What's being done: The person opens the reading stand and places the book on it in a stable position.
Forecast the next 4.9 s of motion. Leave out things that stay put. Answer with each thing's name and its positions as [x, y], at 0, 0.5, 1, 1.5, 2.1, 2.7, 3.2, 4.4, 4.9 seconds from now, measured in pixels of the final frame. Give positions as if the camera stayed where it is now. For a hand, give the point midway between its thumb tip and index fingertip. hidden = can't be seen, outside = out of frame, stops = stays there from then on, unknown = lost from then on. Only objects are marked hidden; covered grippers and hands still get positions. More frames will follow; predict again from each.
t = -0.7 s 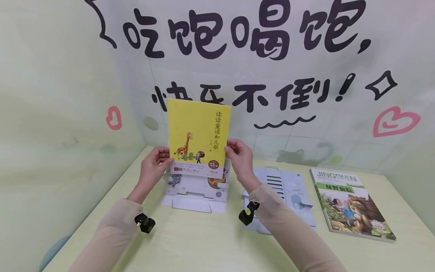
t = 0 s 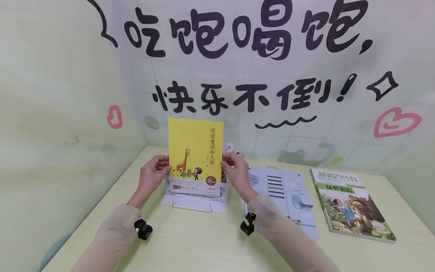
yellow book with giraffe cover: [195, 158] [197, 165] [197, 168] stops
left hand: [164, 163] [166, 165] [166, 166] [166, 166] [182, 159] [218, 172] [242, 196] [255, 220] [256, 220]
right hand: [215, 159] [215, 166] [216, 167] [218, 167] [246, 167] [278, 178] [294, 197] [293, 223] [292, 222]

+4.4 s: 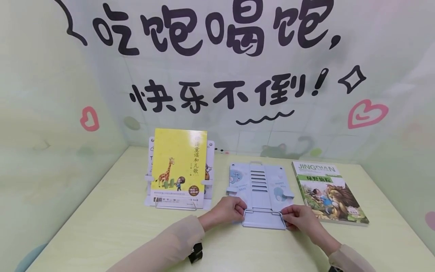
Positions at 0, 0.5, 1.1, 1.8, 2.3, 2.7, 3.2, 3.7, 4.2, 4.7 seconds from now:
left hand: [239, 215] [239, 216] [239, 216] [239, 217] [240, 218] [235, 191] [226, 175] stops
right hand: [275, 216] [275, 215] [275, 217] [277, 219] [277, 221] [289, 201] [289, 187] [284, 187] stops

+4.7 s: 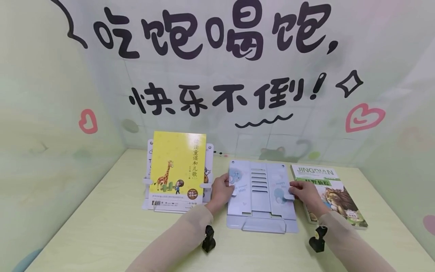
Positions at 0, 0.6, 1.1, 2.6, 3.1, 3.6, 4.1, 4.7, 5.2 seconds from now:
left hand: [225, 180] [227, 177] [226, 176] [228, 175] [250, 152] [274, 165] [275, 167] [271, 166] [261, 169]
right hand: [283, 187] [287, 185] [289, 185] [296, 192] [296, 195] [296, 199] [300, 201] [299, 195] [288, 187]

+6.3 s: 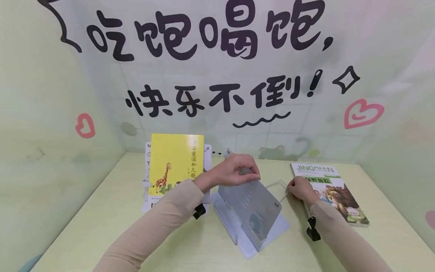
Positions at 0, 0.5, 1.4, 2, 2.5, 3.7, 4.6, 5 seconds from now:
light blue folding reading stand: [249, 204] [249, 201] [246, 191] [243, 191] [243, 191] [244, 189] [248, 191] [249, 191]
left hand: [252, 178] [249, 174] [247, 160] [243, 159] [244, 159] [252, 162] [260, 164] [264, 166]
right hand: [283, 189] [288, 191] [295, 190] [275, 201] [265, 205] [257, 206] stops

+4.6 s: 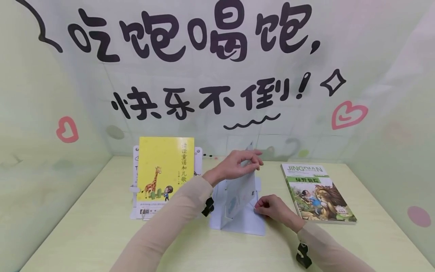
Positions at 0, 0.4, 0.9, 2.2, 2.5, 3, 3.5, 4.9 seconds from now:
light blue folding reading stand: [239, 193] [241, 194] [241, 195] [241, 191] [241, 191] [244, 191] [252, 186] [249, 174]
left hand: [251, 167] [255, 169] [257, 169] [237, 154] [237, 158] [237, 159] [227, 160] [213, 172]
right hand: [249, 210] [249, 210] [249, 210] [235, 218] [232, 216] [241, 216] [270, 205] [273, 174]

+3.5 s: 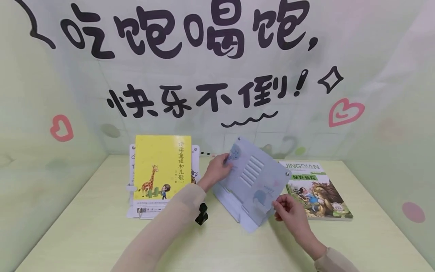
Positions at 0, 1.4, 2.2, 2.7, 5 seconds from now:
light blue folding reading stand: [249, 184] [246, 173] [243, 172] stops
green and white book with lion cover: [315, 189] [315, 189] [315, 189] [314, 189] [308, 178]
left hand: [224, 158] [211, 170] [249, 182] [278, 204] [272, 200]
right hand: [268, 203] [270, 172] [322, 185] [330, 194] [325, 192]

